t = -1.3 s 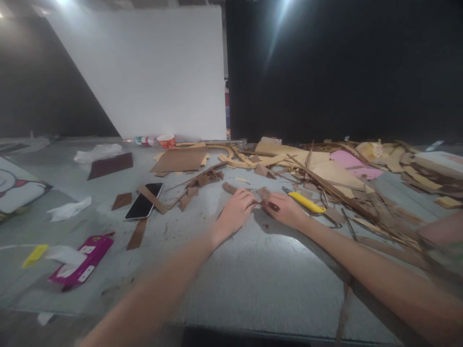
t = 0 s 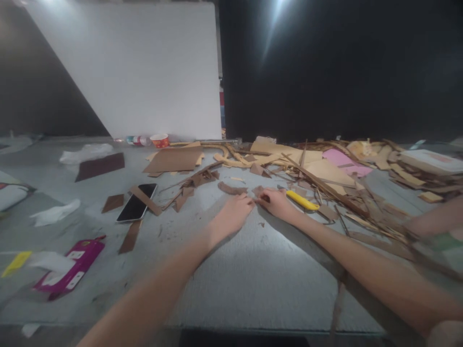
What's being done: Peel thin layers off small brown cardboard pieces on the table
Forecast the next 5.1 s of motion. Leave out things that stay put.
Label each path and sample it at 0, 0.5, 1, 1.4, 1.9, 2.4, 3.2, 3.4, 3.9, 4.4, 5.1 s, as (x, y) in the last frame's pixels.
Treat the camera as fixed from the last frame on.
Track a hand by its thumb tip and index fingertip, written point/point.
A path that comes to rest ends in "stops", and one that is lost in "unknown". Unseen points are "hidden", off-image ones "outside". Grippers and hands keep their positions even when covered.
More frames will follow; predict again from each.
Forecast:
right hand: (257, 199)/(261, 202) (256, 199)/(261, 204) (260, 201)/(268, 212) (260, 205)/(273, 216) (260, 193)/(260, 203) (259, 196)/(260, 202) (260, 202)/(264, 205) (261, 203)/(263, 207) (263, 209)/(269, 216) (259, 208)/(263, 211) (263, 208)/(264, 212)

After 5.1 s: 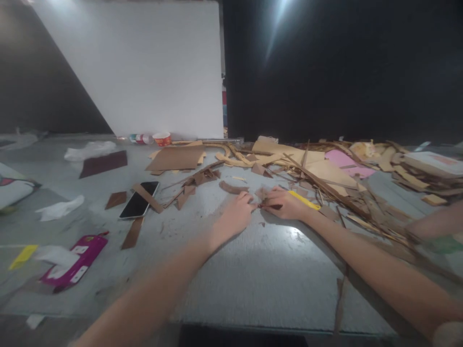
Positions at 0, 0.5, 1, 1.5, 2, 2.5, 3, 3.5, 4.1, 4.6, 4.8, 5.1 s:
left hand: (250, 209)/(258, 210) (249, 210)/(258, 210) (250, 210)/(257, 210) (249, 211)/(257, 211) (250, 210)/(257, 211) (248, 213)/(257, 211) (248, 208)/(259, 208) (247, 208)/(259, 208) (257, 200)/(257, 201) stops
right hand: (263, 208)/(264, 212) (261, 204)/(263, 207) (260, 203)/(263, 205) (260, 205)/(265, 211) (264, 207)/(268, 214) (263, 209)/(266, 215) (262, 210)/(263, 213) (262, 206)/(262, 209) (258, 198)/(259, 205) (257, 200)/(258, 206) (258, 199)/(260, 206) (263, 194)/(261, 198)

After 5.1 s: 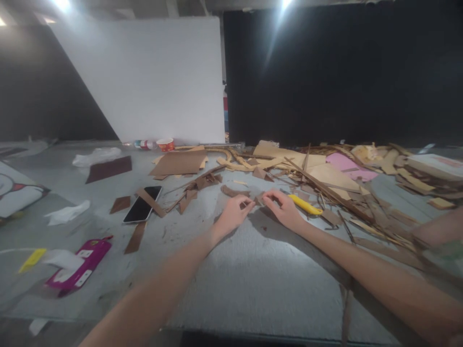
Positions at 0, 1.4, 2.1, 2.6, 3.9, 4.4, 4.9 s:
right hand: (264, 198)/(262, 202) (260, 204)/(251, 204) (262, 202)/(255, 204) (258, 204)/(259, 210) (260, 202)/(264, 210) (260, 202)/(263, 210) (261, 199)/(261, 203)

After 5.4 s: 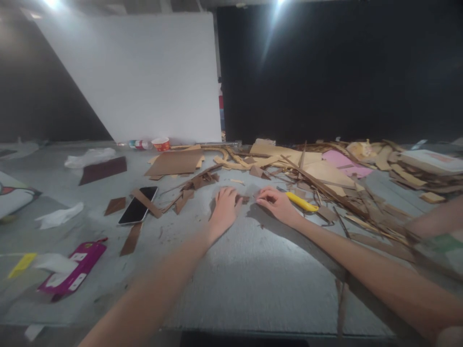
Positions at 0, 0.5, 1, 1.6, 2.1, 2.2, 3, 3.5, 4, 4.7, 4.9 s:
curved brown cardboard strip: (238, 198) (242, 201) (245, 203) stops
left hand: (241, 199)/(242, 199) (248, 205)/(247, 204) (251, 206)/(251, 204) (252, 207)/(255, 202) (254, 207)/(256, 204) (253, 206)/(256, 204) (253, 208)/(256, 206) (252, 207)/(255, 196) (252, 203)/(254, 198) (251, 204)/(252, 200) (251, 205)/(252, 202)

